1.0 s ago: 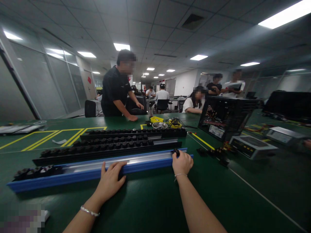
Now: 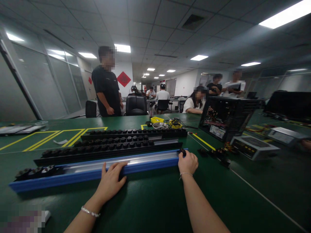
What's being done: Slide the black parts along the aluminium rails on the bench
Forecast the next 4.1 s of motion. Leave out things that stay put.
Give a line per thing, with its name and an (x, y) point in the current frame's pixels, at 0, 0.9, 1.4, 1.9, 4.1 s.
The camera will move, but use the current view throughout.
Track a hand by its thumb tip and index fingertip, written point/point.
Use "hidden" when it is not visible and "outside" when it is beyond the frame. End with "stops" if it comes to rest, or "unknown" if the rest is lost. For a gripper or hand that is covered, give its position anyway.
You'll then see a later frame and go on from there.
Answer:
small black slider part: (183, 153) (188, 153) (193, 152) (213, 157) hidden
left hand: (123, 176)/(128, 164) (123, 176)/(127, 164) (123, 176)/(127, 164) (123, 176)/(127, 164) (65, 167)/(50, 173)
right hand: (183, 154)/(184, 152) (187, 153)/(189, 151) (192, 151)/(194, 150) (210, 156)/(215, 157) (169, 160)/(174, 160)

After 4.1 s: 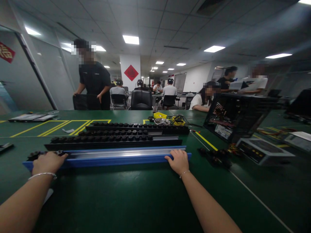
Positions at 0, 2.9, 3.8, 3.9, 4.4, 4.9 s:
small black slider part: (59, 154) hidden (80, 154) (80, 154) (82, 154) (85, 154)
right hand: (166, 156)/(170, 157) (167, 157)/(170, 156) (167, 157)/(170, 156) (168, 156)/(170, 156) (173, 152)/(174, 156) (174, 152)/(174, 156)

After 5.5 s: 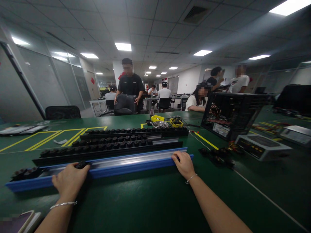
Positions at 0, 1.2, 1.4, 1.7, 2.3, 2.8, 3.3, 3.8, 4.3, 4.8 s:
small black slider part: (82, 165) (86, 164) (87, 164) (89, 163) (91, 163) (92, 163) (94, 163) (95, 163) (97, 162) (99, 162)
left hand: (90, 163)/(80, 165) (93, 163)/(84, 164) (95, 163)/(86, 164) (96, 162)/(88, 164) (98, 162)/(90, 163) (100, 161)/(91, 163) (101, 162)/(93, 163) (101, 161)/(93, 163) (103, 161)/(95, 162) (105, 161)/(97, 162)

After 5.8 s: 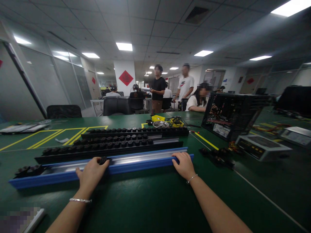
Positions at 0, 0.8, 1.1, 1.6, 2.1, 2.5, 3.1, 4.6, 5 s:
small black slider part: (104, 161) (107, 160) (109, 159) (110, 159) (110, 159) (112, 160) (115, 160) (121, 159) (122, 159)
left hand: (109, 159)/(102, 161) (113, 160)/(106, 160) (113, 160)/(107, 160) (114, 160)/(109, 160) (112, 163)/(112, 161) (113, 162)/(113, 160) (115, 162)/(113, 158) (117, 162)/(119, 161) (118, 162)/(120, 162)
right hand: (173, 159)/(172, 157) (173, 159)/(172, 157) (173, 159)/(172, 157) (173, 159)/(171, 157) (173, 159)/(172, 157) (173, 159)/(172, 157) (173, 159)/(172, 157) (156, 158)/(156, 162) (127, 160)/(130, 156)

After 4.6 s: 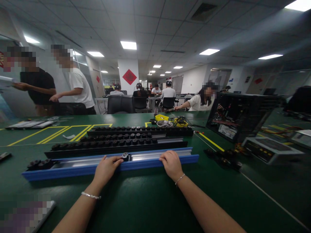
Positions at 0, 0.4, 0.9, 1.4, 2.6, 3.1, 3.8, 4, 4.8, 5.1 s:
small black slider part: (125, 157) (127, 157) (130, 156) (131, 155) (137, 155) (140, 154) (145, 154) (147, 154) (152, 153) (155, 153)
right hand: (160, 157)/(160, 161) (132, 158)/(135, 154) (128, 158)/(131, 154) (128, 157)/(131, 154) (136, 156)/(137, 154) (140, 156)/(141, 154) (145, 156)/(146, 154) (147, 156)/(147, 153) (152, 155)/(152, 153) (155, 155)/(155, 152)

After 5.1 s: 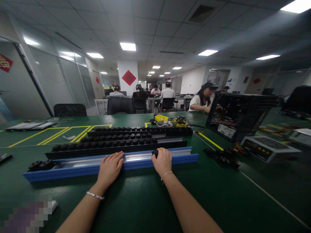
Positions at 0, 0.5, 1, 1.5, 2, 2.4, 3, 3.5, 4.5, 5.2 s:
small black slider part: (155, 153) (161, 153) (165, 152) (170, 151) (176, 151) (177, 151) (181, 150) (185, 150) (192, 149) (199, 150)
right hand: (155, 154)/(155, 152) (161, 154)/(161, 151) (165, 154)/(165, 151) (169, 153)/(169, 151) (174, 152)/(175, 150) (175, 152)/(176, 150) (179, 151)/(182, 147) (183, 151)/(186, 148) (190, 151)/(193, 147) (196, 150)/(200, 146)

